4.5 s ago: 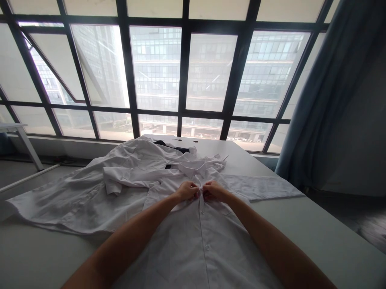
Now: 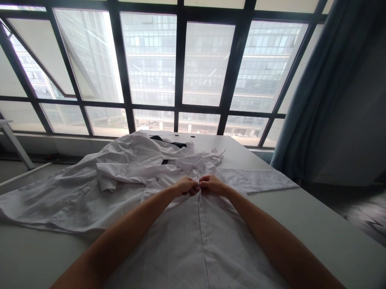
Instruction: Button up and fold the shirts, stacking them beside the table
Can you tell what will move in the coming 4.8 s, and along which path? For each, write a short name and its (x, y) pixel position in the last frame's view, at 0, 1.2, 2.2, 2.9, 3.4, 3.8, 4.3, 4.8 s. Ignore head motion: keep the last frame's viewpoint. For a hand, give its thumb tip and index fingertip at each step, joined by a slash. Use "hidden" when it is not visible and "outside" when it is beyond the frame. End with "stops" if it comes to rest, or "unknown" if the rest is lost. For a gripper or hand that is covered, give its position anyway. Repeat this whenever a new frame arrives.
white long-sleeved button-up shirt: (200, 218) (199, 220) (198, 219) (196, 206) (194, 204) (190, 201) (190, 199) (190, 196)
left hand: (199, 183)/(198, 190) (200, 182)/(196, 190) (197, 183)/(194, 189) (168, 166)/(166, 164) (169, 163)/(166, 162) (159, 139)/(157, 138) (175, 173)/(173, 163) (172, 196)/(173, 184)
right hand: (197, 186)/(199, 186) (196, 186)/(196, 188) (196, 184)/(198, 188) (218, 171)/(217, 170) (221, 169)/(221, 169) (231, 150)/(230, 149) (209, 174)/(209, 167) (215, 187)/(215, 179)

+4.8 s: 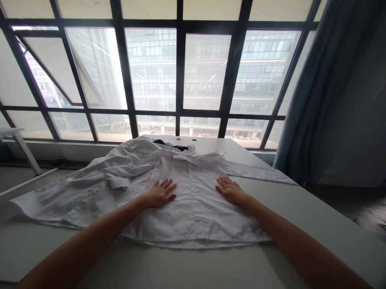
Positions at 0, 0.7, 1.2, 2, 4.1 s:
white long-sleeved button-up shirt: (193, 197) (190, 193) (189, 187) (191, 196) (191, 195)
left hand: (176, 196)/(176, 185) (176, 211)/(176, 194) (175, 212)/(177, 194) (153, 181)/(152, 182) unknown
right hand: (216, 187)/(217, 180) (198, 167)/(202, 165) (196, 147)/(200, 144) (198, 185)/(198, 178) (209, 187)/(209, 182)

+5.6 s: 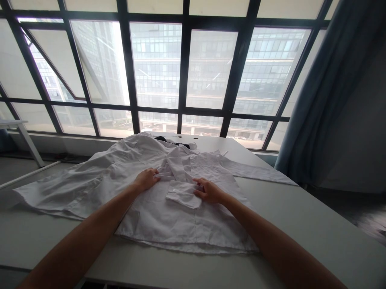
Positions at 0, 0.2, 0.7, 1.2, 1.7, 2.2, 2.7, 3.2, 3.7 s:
left hand: (160, 178)/(159, 174) (158, 181)/(156, 172) (158, 181)/(154, 175) (156, 180)/(153, 175) (157, 180)/(155, 176) (157, 180)/(155, 176) (172, 170)/(174, 166) (158, 156)/(161, 155) (170, 158)/(167, 159)
right hand: (195, 193)/(191, 181) (203, 195)/(196, 193) (219, 200)/(212, 188) (202, 201)/(195, 191) (240, 176)/(245, 180) (236, 171)/(230, 165) (233, 201)/(231, 196) (236, 205)/(235, 197) (227, 205)/(232, 199)

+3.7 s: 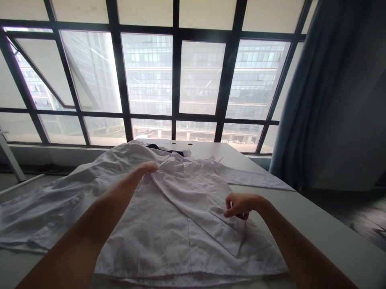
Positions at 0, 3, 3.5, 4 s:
right hand: (224, 219)/(229, 211) (230, 222)/(225, 219) (238, 230)/(231, 228) (212, 209)/(209, 202)

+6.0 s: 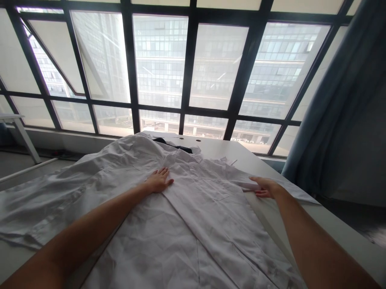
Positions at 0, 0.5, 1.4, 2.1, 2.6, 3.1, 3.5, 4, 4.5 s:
white long-sleeved button-up shirt: (193, 207) (192, 204) (192, 217) (193, 219) (191, 221) (191, 219) stops
left hand: (173, 180)/(170, 172) (173, 179)/(171, 173) (168, 194)/(172, 173) (171, 186)/(173, 187) (138, 214)/(148, 207) (165, 262)/(176, 245) (152, 232)/(155, 229) (164, 214)/(168, 206) (161, 230)/(170, 207)

